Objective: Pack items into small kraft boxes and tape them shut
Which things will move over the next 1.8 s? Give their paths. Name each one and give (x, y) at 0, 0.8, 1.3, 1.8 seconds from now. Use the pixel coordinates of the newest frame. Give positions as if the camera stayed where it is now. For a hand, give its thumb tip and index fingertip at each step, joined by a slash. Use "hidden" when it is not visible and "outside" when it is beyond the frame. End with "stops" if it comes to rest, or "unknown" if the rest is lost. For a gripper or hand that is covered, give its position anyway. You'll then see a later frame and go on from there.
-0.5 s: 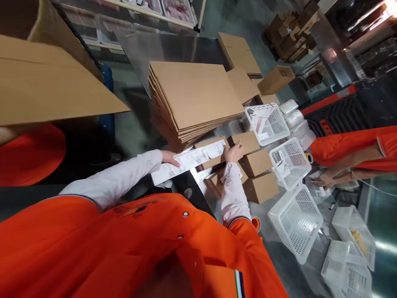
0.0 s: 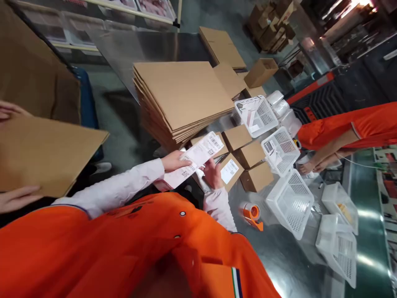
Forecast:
strip of white shipping labels: (194, 159) (218, 159) (222, 144) (225, 138)
left hand: (194, 167)/(195, 164) (237, 145)/(229, 143) (223, 146)/(216, 146) (230, 140)/(221, 140)
right hand: (202, 156)/(200, 155) (240, 141)/(239, 144) (241, 131)/(247, 129) unknown

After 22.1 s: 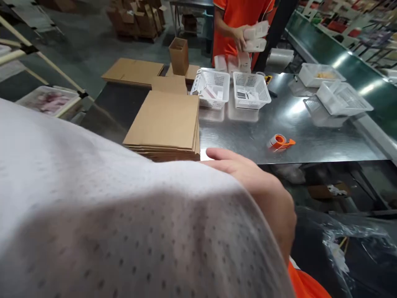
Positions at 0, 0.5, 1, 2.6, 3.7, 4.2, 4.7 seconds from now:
tall stack of flat cardboard blanks: (166, 123) (166, 123) (166, 123) (166, 123) hidden hidden (184, 120)

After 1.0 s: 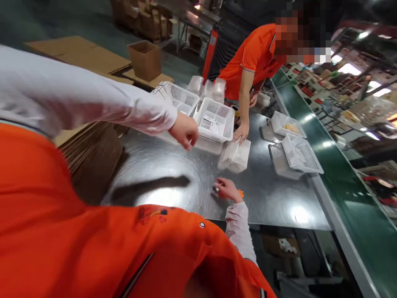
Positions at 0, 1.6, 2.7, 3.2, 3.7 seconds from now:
tall stack of flat cardboard blanks: (84, 153) (84, 153) hidden hidden (77, 148)
right hand: (215, 187)/(214, 183) (229, 163)/(234, 165) unknown

